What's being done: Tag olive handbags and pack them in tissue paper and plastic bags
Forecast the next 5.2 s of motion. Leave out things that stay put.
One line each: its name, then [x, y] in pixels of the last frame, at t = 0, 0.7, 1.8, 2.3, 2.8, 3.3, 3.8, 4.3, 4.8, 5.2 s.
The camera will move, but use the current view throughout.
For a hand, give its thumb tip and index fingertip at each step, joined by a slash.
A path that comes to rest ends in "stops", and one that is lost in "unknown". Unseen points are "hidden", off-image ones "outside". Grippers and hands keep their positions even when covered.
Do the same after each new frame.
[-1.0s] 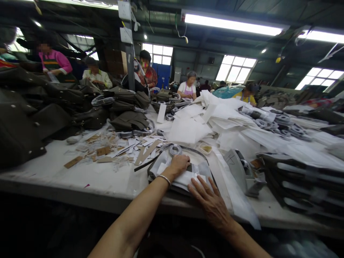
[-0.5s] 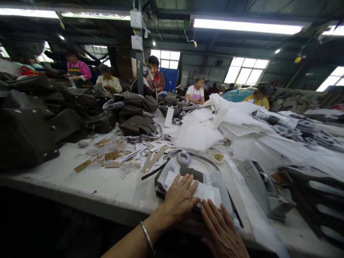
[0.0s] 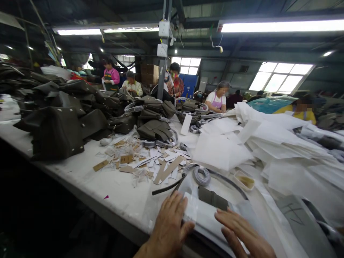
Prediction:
olive handbag wrapped in tissue and plastic: [207, 215] [213, 215] [211, 223] stops
brown hang tag in clear sleeve: hidden [139, 175] [185, 185] [185, 191] [186, 189] [185, 191] [178, 176] [188, 197] [188, 198] [185, 200]
left hand: [191, 223]/[187, 199] [138, 177]/[139, 175] [186, 166]/[183, 170] [182, 161]/[180, 165] [186, 169]/[185, 175] [188, 165]/[184, 172] [183, 160]/[179, 166] [197, 170]/[191, 174] [192, 178]/[190, 182] [187, 177]/[185, 180]
right hand: [216, 224]/[208, 208] [176, 193]/[174, 189] [185, 182]/[182, 174] [189, 180]/[185, 178] [191, 178]/[188, 179] [190, 180]/[186, 177] [192, 175]/[190, 171] [192, 176]/[190, 179] [195, 173]/[192, 173] [196, 175]/[195, 179]

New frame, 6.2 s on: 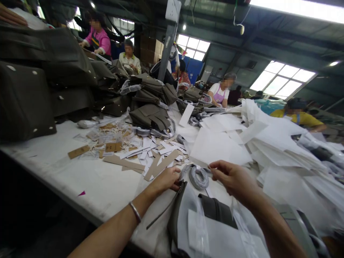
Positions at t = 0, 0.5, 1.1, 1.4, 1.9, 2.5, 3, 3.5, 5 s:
brown hang tag in clear sleeve: [214, 188] [207, 200] [179, 188] [177, 184] [177, 180] [178, 173] [179, 179] [176, 177] [173, 183]
left hand: [184, 177]/[185, 175] [182, 179]/[186, 179] [174, 177]/[172, 179] [175, 175]/[173, 177] [178, 169]/[174, 172] [175, 169]/[173, 172] [177, 175]/[178, 178] [176, 174]/[175, 166] [177, 164]/[177, 176]
right hand: [207, 172]/[207, 171] [181, 180]/[184, 186] [189, 182]/[186, 182] [184, 187]/[181, 182] [177, 192]/[177, 183] [181, 171]/[178, 175] [179, 175]/[177, 181] [180, 171]/[179, 173] [209, 184]/[205, 183]

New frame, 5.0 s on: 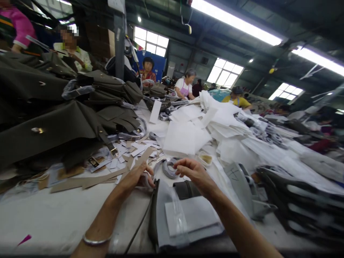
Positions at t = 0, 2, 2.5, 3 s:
olive handbag wrapped in tissue and plastic: [185, 211] [338, 191] [311, 179] [320, 173]
right hand: [177, 169]/[175, 170] outside outside [284, 148]/[279, 146]

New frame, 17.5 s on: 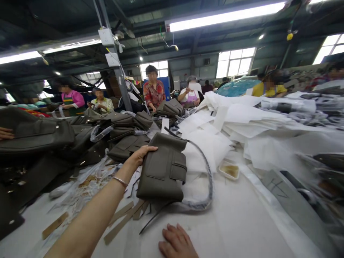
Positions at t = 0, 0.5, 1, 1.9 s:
olive handbag with gold clasp: [164, 168] [162, 192] [193, 245] [191, 230]
left hand: [160, 149]/[158, 149] [173, 198]/[165, 168] outside/[180, 237] outside/[185, 242]
right hand: [162, 255]/[159, 247] [225, 220]/[219, 213] [280, 222]/[273, 212] outside/[194, 240]

